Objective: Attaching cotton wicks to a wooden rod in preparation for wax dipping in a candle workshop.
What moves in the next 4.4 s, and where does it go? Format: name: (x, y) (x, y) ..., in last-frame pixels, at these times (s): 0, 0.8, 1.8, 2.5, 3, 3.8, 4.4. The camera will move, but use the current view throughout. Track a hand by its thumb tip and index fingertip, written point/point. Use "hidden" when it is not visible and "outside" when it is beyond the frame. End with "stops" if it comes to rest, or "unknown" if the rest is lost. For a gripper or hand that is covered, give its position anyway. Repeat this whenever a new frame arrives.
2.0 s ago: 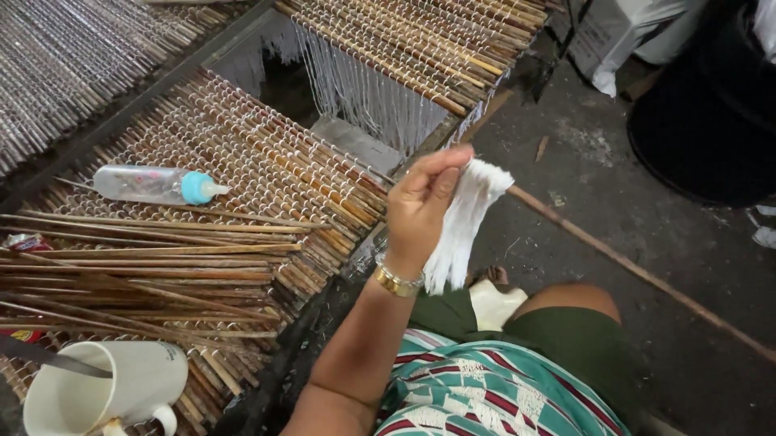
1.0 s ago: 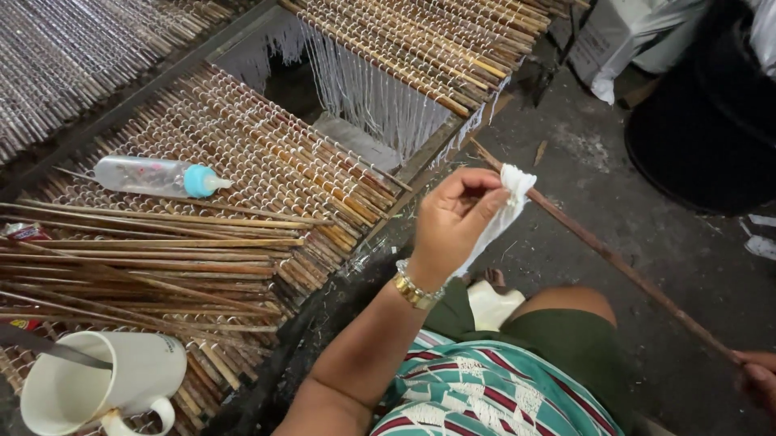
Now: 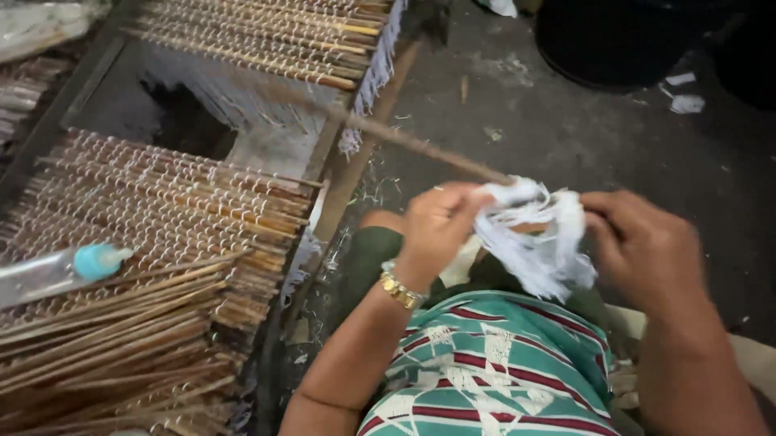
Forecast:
long wooden rod: (485, 172) (533, 177) (505, 186) (503, 181) (496, 177) (522, 179) (521, 173)
bundle of white cotton wicks: (533, 240) (552, 244) (553, 243) (544, 243) (538, 240) (554, 228) (546, 239)
left hand: (488, 198)/(491, 194) (475, 180)/(458, 144) (546, 226)/(545, 215) (541, 217)/(538, 206) (533, 216)/(536, 206) (480, 188)/(479, 183) (495, 191)/(484, 187)
right hand: (586, 216)/(579, 201) (607, 192)/(582, 171) (555, 208)/(568, 207) (573, 193)/(567, 198) (555, 200)/(567, 195) (590, 201)/(579, 186) (579, 195)/(579, 183)

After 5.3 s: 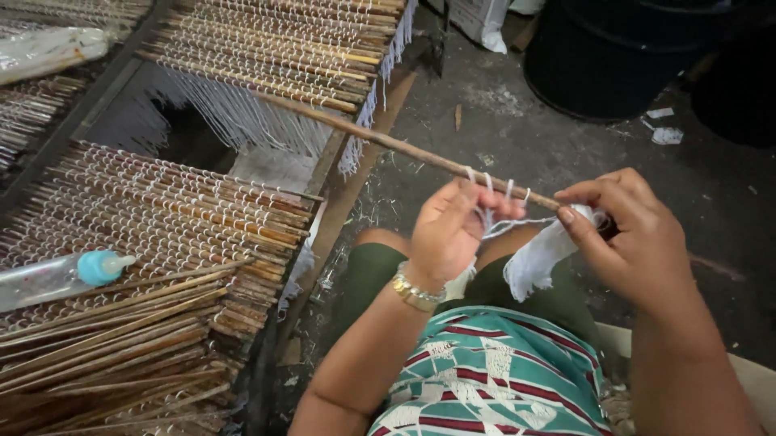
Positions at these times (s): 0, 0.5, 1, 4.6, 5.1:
long wooden rod: (491, 182) (528, 180) (537, 175) (690, 90) (662, 86)
bundle of white cotton wicks: (543, 252) (547, 239) (617, 258) (741, 223) (731, 212)
left hand: (470, 190)/(488, 206) (385, 155)/(394, 160) (408, 155)/(420, 162) (616, 77)/(635, 21) (606, 123)/(611, 84)
right hand: (565, 213)/(560, 200) (604, 212)/(610, 199) (654, 220)/(652, 213) outside outside

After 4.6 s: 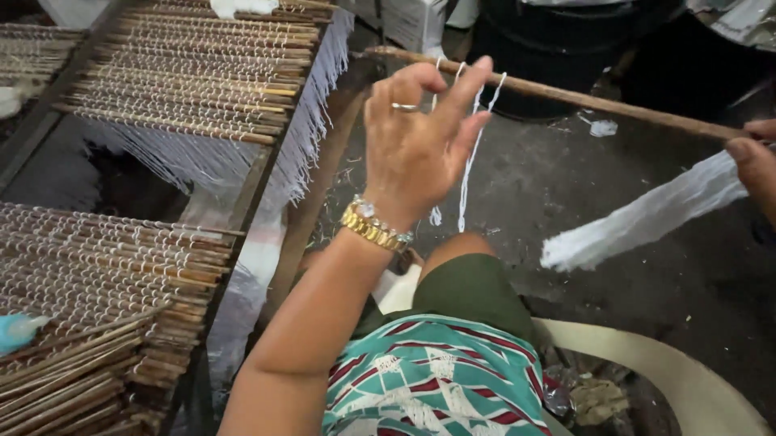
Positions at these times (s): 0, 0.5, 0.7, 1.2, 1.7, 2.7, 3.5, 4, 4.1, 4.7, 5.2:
long wooden rod: (588, 101) (570, 96) (566, 106) (547, 146) (484, 177) (464, 165) (457, 172) (453, 172) (453, 175) (502, 174) (494, 154)
bundle of white cotton wicks: (649, 216) (646, 204) (639, 207) (610, 218) (533, 249) (544, 243) (550, 238) (558, 251) (556, 257) (564, 243) (568, 246)
left hand: (483, 112)/(480, 67) (489, 150)/(485, 116) (468, 224)/(449, 216) (536, 258)/(538, 248) (543, 207)/(547, 201) (532, 211)/(533, 208) (540, 226)/(539, 217) (538, 232)/(540, 219) (549, 234)/(548, 225) (485, 185)/(494, 185) (476, 173)/(467, 173)
right hand: (728, 140)/(744, 124) (722, 133)/(725, 136) unknown

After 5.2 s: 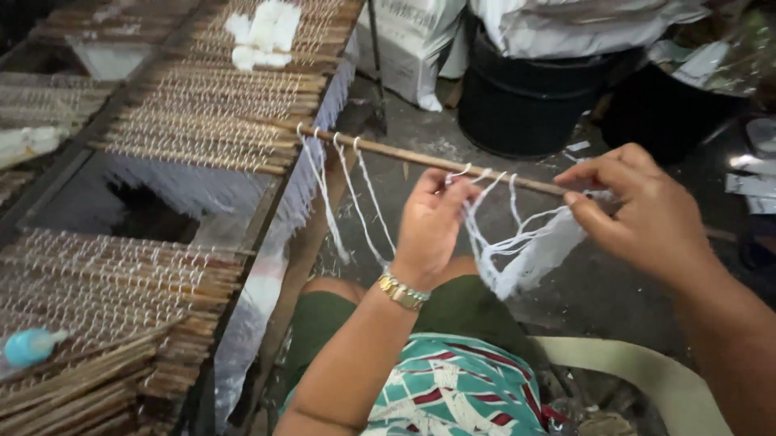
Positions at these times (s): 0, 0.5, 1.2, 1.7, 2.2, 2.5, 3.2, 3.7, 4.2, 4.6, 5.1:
long wooden rod: (479, 171) (472, 148) (533, 129) (509, 165) (436, 172) (418, 157) (415, 148) (422, 137) (414, 138) (404, 126) (451, 131)
bundle of white cotton wicks: (546, 246) (541, 244) (597, 232) (578, 221) (541, 256) (539, 232) (534, 238) (533, 242) (541, 234) (536, 240) (563, 218)
left hand: (465, 186)/(457, 186) (402, 140)/(415, 149) (414, 219)/(421, 242) (544, 189)/(557, 186) (546, 207)/(546, 208) (529, 203)/(525, 196) (506, 186)/(512, 194) (512, 185)/(520, 183) (467, 169)/(475, 180) (482, 166)/(484, 189) (406, 135)/(413, 141)
right hand: (571, 201)/(560, 187) (569, 186)/(568, 177) (632, 151)/(630, 147) (610, 198)/(589, 171) (574, 190)/(576, 181) (579, 191)/(566, 182) (569, 191)/(558, 187) (577, 189)/(558, 182) (581, 187)/(559, 185) (567, 188)/(559, 185) (594, 173)/(591, 167)

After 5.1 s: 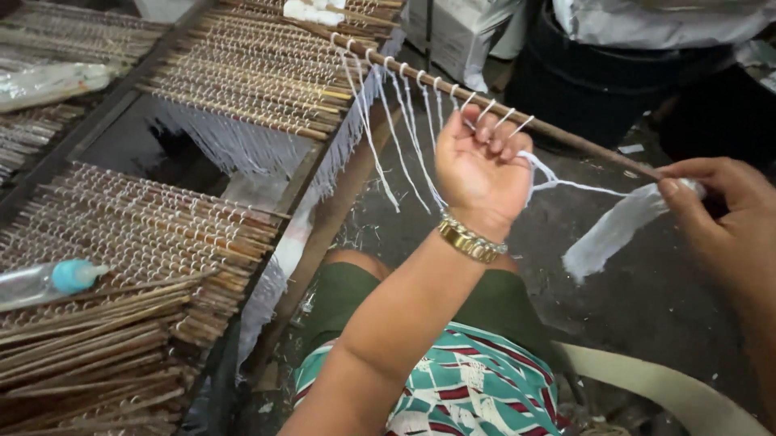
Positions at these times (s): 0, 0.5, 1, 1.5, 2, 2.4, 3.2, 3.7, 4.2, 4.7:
long wooden rod: (509, 114) (526, 121) (545, 128) (490, 130) (483, 121) (455, 117) (469, 116) (472, 103) (478, 105) (538, 104)
bundle of white cotton wicks: (621, 225) (629, 223) (638, 221) (594, 242) (584, 246) (597, 242) (590, 234) (584, 242) (587, 226) (626, 236)
left hand: (464, 112)/(471, 119) (445, 213)/(451, 234) (610, 213)/(614, 211) (552, 177)/(564, 183) (582, 184)/(592, 193) (603, 206)/(603, 202) (570, 183)/(578, 183) (541, 161)/(545, 178) (513, 140)/(520, 155) (467, 251)/(477, 257)

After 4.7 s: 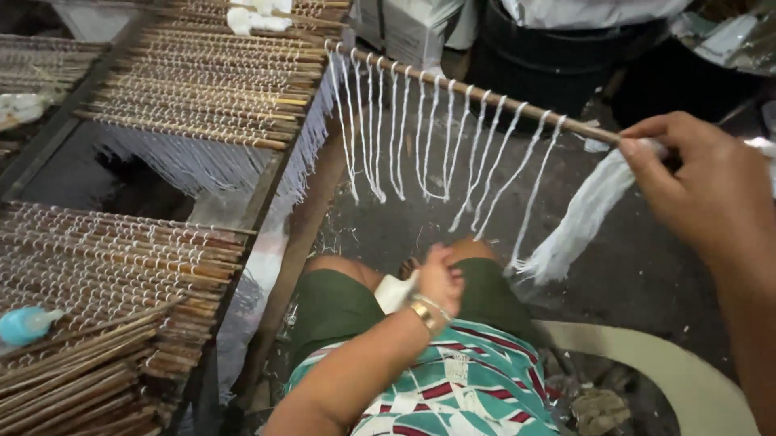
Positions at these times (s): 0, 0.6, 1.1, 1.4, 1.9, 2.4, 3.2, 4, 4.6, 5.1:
long wooden rod: (485, 96) (415, 118) (410, 109) (405, 99) (392, 110) (380, 117) (251, 95) (278, 133) (195, 116) (193, 107)
bundle of white cotton wicks: (582, 216) (537, 215) (548, 217) (545, 214) (544, 221) (536, 226) (590, 204) (478, 295) stops
left hand: (440, 246)/(450, 250) (533, 169)/(546, 164) (543, 194)/(534, 175) (532, 189)/(548, 184) (549, 194)/(550, 190) (520, 179)/(524, 179) (281, 111)/(300, 113) (366, 155)/(373, 147) (414, 171)/(428, 169) (414, 171)/(427, 174)
right hand: (631, 145)/(631, 137) (589, 164)/(572, 160) (588, 170)/(569, 169) (592, 163)/(572, 164) (587, 167)/(565, 167) (588, 174)/(566, 157) (642, 205)/(640, 199) (497, 143)/(480, 134) (435, 155)/(446, 149) (438, 150)/(446, 151)

